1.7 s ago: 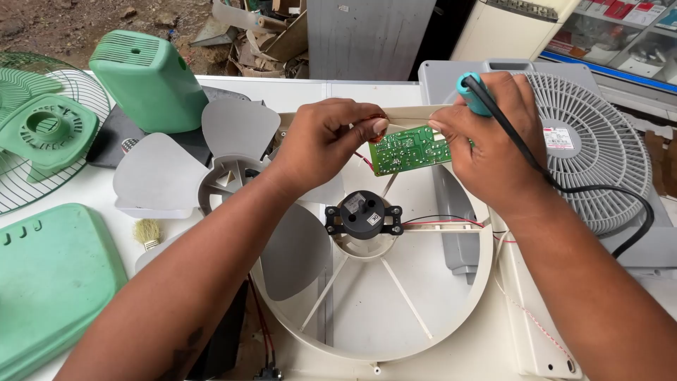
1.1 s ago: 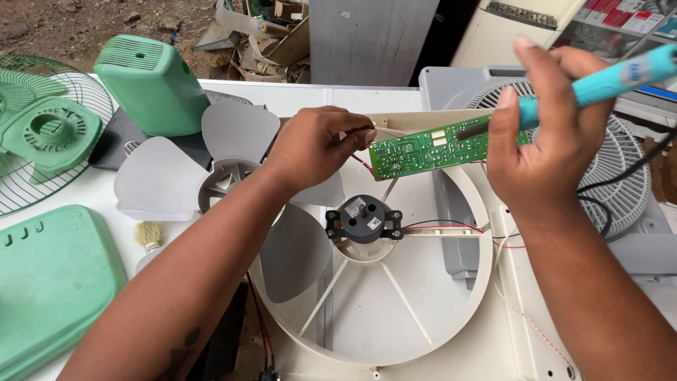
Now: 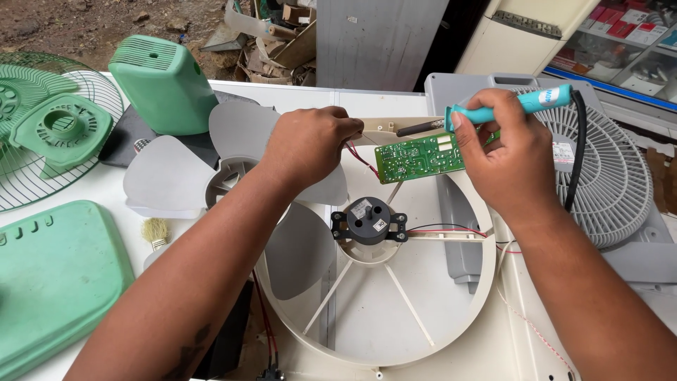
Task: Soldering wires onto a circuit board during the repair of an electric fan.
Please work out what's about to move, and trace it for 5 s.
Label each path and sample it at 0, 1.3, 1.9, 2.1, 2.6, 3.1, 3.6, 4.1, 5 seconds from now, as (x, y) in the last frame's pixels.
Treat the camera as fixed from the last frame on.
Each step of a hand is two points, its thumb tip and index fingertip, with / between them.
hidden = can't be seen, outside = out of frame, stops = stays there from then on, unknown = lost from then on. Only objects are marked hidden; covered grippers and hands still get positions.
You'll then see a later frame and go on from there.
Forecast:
teal soldering iron: (484, 114) (465, 127) (468, 126) (468, 126) (469, 125) (463, 128) stops
left hand: (342, 134)/(346, 142) (356, 138)/(348, 149) (341, 135)/(336, 149) (349, 138)/(341, 151) (346, 138)/(342, 151) (344, 139)/(345, 150) (345, 139)/(343, 152) (343, 136)/(340, 149) (349, 136)/(339, 151)
right hand: (458, 117)/(471, 111) (439, 136)/(448, 128) (444, 134)/(454, 127) (443, 134)/(453, 126) (445, 131)/(455, 126) (440, 135)/(449, 127) (439, 137)/(449, 127) (440, 136)/(448, 127) (443, 132)/(451, 125)

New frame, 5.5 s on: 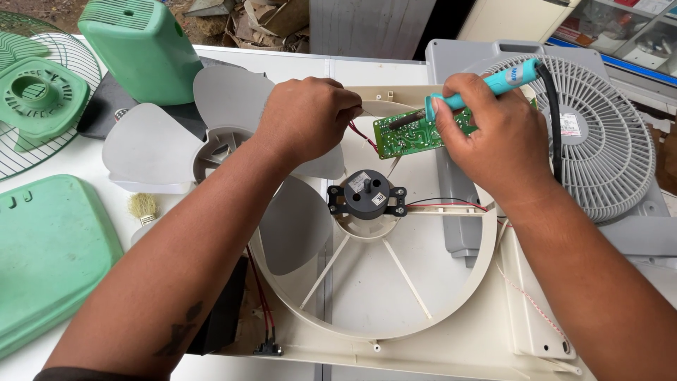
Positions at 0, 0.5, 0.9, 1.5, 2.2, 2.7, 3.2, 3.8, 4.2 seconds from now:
teal soldering iron: (465, 98) (487, 89) (500, 82) (487, 89) (479, 92) (482, 91) (493, 87) stops
left hand: (346, 107)/(341, 122) (352, 99)/(338, 118) (360, 105)/(344, 123) (359, 109)/(349, 124) (354, 111)/(354, 125) (351, 105)/(338, 123) (352, 109)/(349, 125) (347, 109)/(344, 125) (348, 107)/(343, 123)
right hand: (441, 104)/(449, 95) (463, 90)/(470, 89) (477, 83)/(485, 81) (464, 91)/(471, 90) (459, 95)/(466, 94) (463, 92)/(470, 93) (472, 87)/(477, 86) stops

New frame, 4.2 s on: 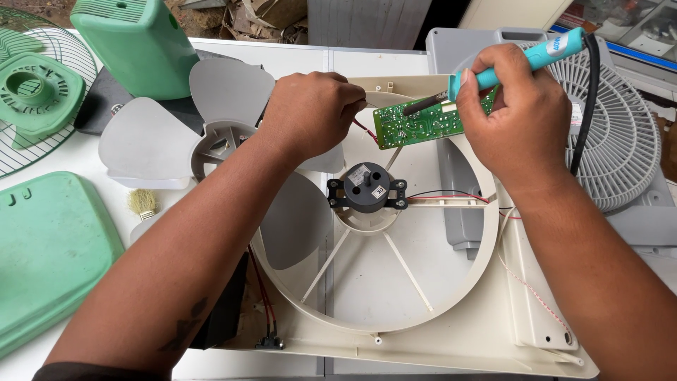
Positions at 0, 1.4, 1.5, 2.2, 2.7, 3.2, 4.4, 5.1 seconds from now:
teal soldering iron: (494, 76) (480, 81) (484, 79) (497, 72) (495, 72) (489, 75) (478, 79) (479, 78)
right hand: (473, 76)/(478, 78) (458, 86)/(465, 83) (463, 81)/(468, 81) (474, 72)/(481, 70) (473, 70)/(482, 69) (467, 73)/(474, 72) (457, 80)/(464, 78) (459, 79)/(467, 78)

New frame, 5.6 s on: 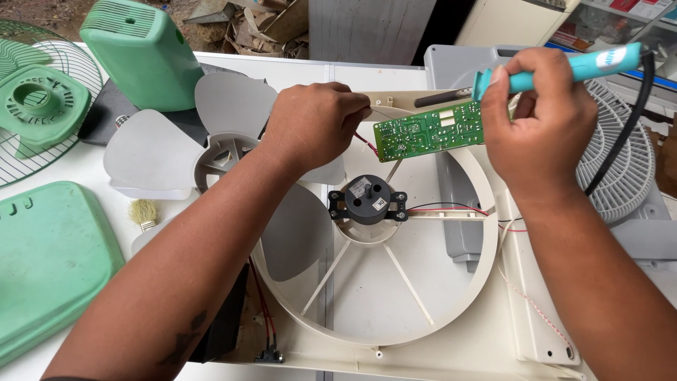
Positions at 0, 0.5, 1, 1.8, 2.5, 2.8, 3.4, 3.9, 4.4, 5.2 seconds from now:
teal soldering iron: (527, 80) (515, 83) (505, 87) (488, 95) (488, 94) (488, 94) (518, 82) stops
thin solder wire: (384, 114) (391, 122) (391, 122) (389, 123) (389, 123) (388, 122) (395, 119) (406, 119) stops
left hand: (360, 107)/(349, 121) (364, 115)/(360, 129) (363, 115)/(357, 130) (364, 113)/(355, 129) (363, 114)/(352, 130) (362, 112)/(349, 129) (373, 112)/(359, 128) (384, 116)/(381, 126) stops
right hand: (505, 71)/(512, 75) (493, 79)/(501, 79) (485, 84)/(493, 84) (471, 93)/(473, 97) (469, 94)/(474, 96) (469, 95)/(474, 97) (498, 76)/(505, 78) (498, 76)/(507, 77) (497, 81)/(504, 82) (502, 80)/(509, 79)

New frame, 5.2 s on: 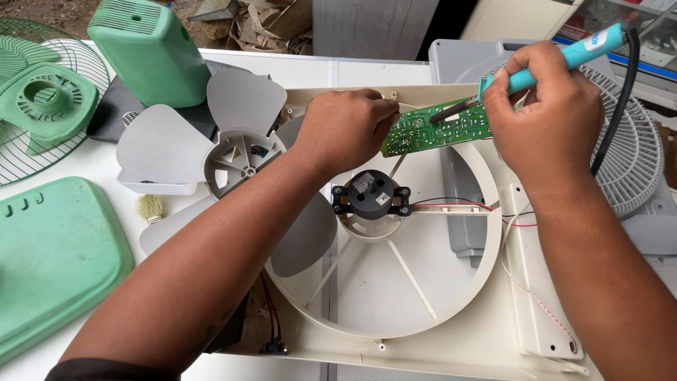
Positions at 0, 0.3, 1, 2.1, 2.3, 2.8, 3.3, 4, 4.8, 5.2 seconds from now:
left hand: (391, 110)/(379, 124) (389, 111)/(379, 125) (391, 111)/(379, 126) (389, 112)/(375, 127) (387, 112)/(377, 126) (387, 109)/(377, 123) (392, 108)/(389, 113) (388, 108)/(378, 120) stops
right hand: (506, 74)/(512, 73) (501, 77)/(506, 77) (499, 77)/(505, 74) (496, 82)/(500, 80) (496, 82)/(499, 80) (499, 78)/(504, 78) (514, 66)/(524, 69) (511, 67)/(520, 69) (494, 75)/(503, 75) (497, 73)/(504, 74)

